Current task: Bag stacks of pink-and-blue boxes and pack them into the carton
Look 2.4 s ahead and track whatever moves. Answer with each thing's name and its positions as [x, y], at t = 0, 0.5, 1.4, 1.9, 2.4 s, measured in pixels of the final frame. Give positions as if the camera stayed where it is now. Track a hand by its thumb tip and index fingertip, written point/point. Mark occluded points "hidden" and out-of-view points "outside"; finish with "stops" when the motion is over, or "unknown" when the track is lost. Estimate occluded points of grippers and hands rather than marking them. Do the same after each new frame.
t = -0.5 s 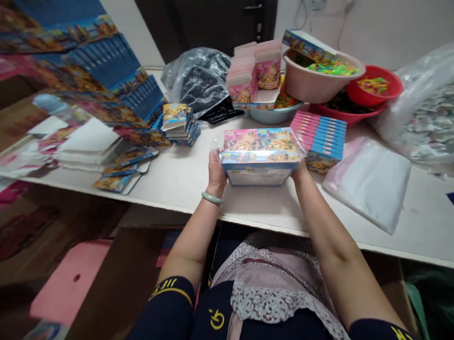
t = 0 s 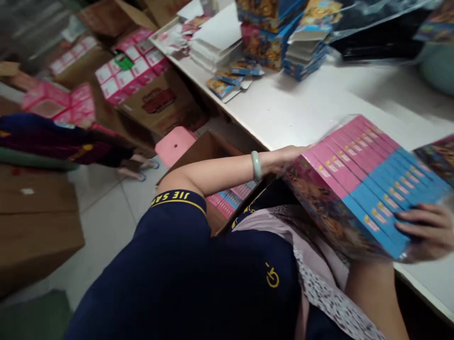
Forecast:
bagged stack of pink-and-blue boxes: [365, 187] hidden hidden hidden [240, 184]
right hand: [436, 234]/[390, 213] [239, 193]/[227, 185] [261, 167]/[252, 151] [255, 164]/[252, 155] outside

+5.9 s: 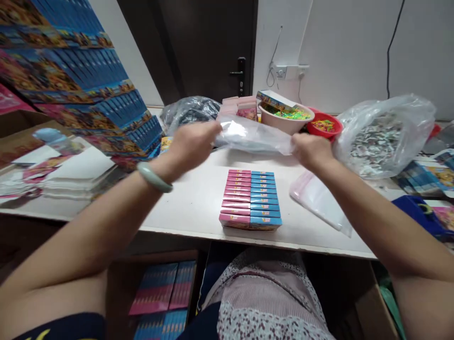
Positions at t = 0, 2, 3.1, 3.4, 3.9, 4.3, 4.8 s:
stack of pink-and-blue boxes: [250, 199] [250, 210] [255, 210] stops
clear plastic bag: [253, 136] [250, 171] [252, 169] [251, 170] [252, 214] [252, 228] [252, 232]
left hand: [212, 132]/[216, 130] [232, 182]/[234, 184] [216, 162]/[226, 173] [228, 172]/[225, 174] [205, 250]/[210, 247] [211, 254]/[197, 240] [214, 239]/[214, 244]

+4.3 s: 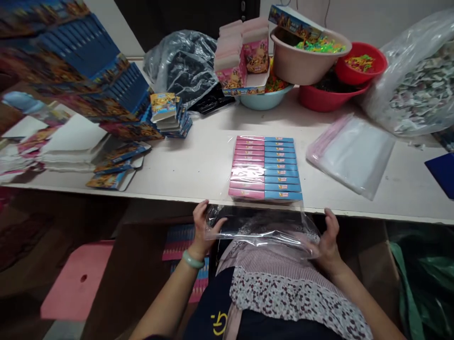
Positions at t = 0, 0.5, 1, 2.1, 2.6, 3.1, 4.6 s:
clear plastic bag: [264, 194] [264, 197] [271, 210] [253, 224] [267, 212] [274, 203] [265, 180]
left hand: [223, 219]/[206, 207] [224, 205]/[225, 210] [220, 225]/[221, 220] [208, 245]/[219, 236] [196, 238]/[204, 231] [202, 240]/[209, 229] [223, 209]/[217, 211]
right hand: [298, 235]/[322, 221] [300, 217]/[298, 218] [322, 224]/[326, 212] [218, 223]/[222, 227] unknown

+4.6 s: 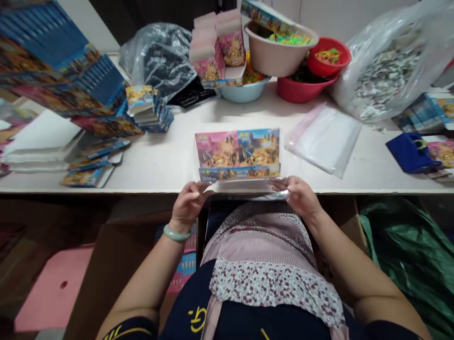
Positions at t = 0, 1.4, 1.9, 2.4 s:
stack of pink-and-blue boxes: [238, 156] [239, 172] [231, 168] [155, 213]
clear plastic bag: [239, 163] [238, 175] [230, 169] [153, 213]
right hand: [283, 187]/[291, 191] [276, 152]/[266, 157] unknown

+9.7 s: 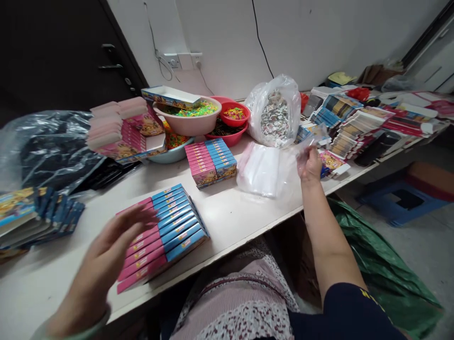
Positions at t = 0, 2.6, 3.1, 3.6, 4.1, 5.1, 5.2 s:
stack of pink-and-blue boxes: [162, 234] [162, 234] [162, 234] [155, 258] [170, 247] stops
clear plastic bag: [302, 156] [81, 131] [165, 180] [151, 199] [164, 208] [167, 259] [172, 270]
right hand: [310, 141]/[304, 150] [185, 130]/[194, 115] [186, 191]/[190, 193] unknown

